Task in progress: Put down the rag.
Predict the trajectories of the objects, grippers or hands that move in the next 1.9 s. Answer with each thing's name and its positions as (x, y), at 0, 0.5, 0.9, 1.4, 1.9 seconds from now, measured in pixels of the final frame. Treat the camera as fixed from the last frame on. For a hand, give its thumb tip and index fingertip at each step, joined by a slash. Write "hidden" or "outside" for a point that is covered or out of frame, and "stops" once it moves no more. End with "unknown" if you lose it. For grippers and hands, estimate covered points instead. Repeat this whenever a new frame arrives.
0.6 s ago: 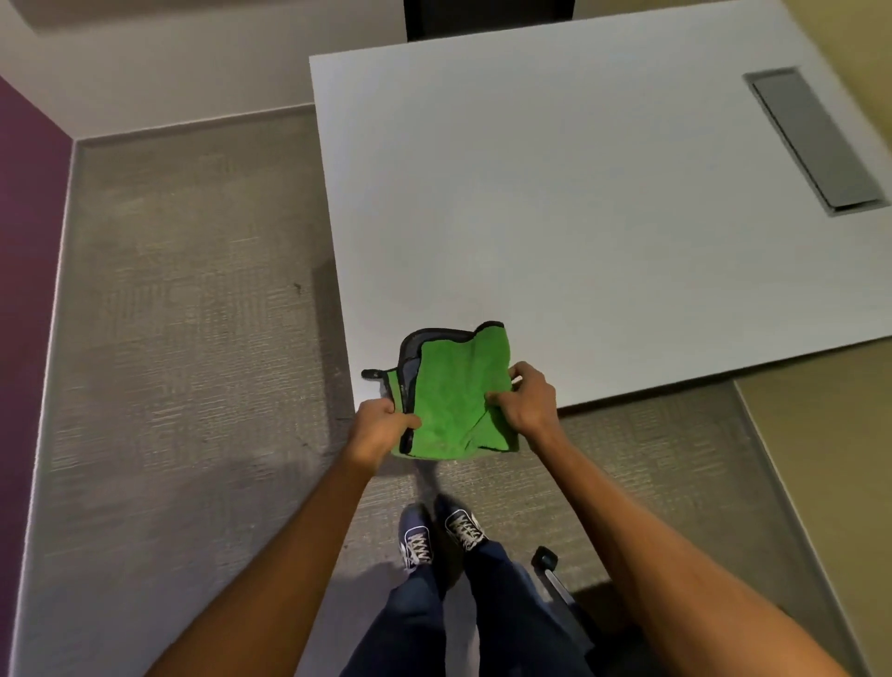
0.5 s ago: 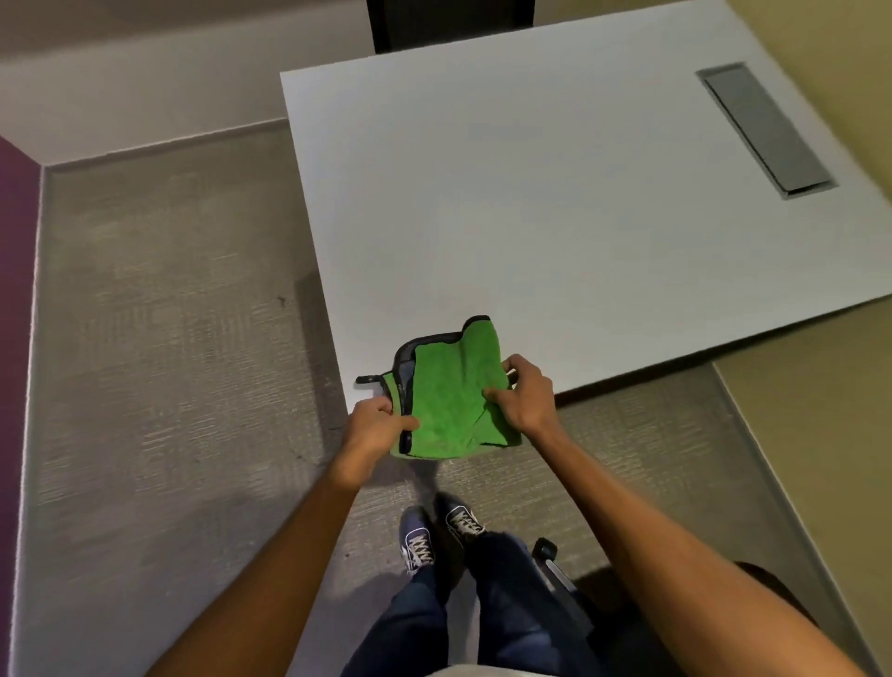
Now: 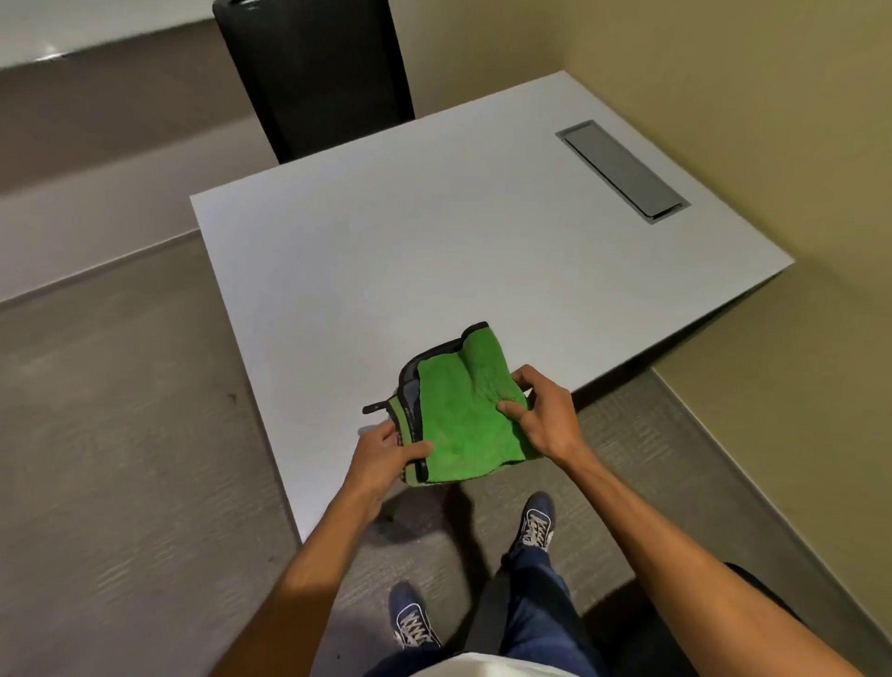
green rag with dark trim: (461, 409) (626, 310) (717, 250) (757, 212) (748, 215)
left hand: (430, 453)/(421, 430) (602, 331)/(589, 319) (703, 269)/(689, 259) (743, 228)/(713, 228) (742, 239)/(728, 238)
right hand: (495, 405)/(505, 393) (664, 300)/(666, 292) (764, 243)/(758, 237) (807, 205)/(797, 201) (787, 206)/(773, 202)

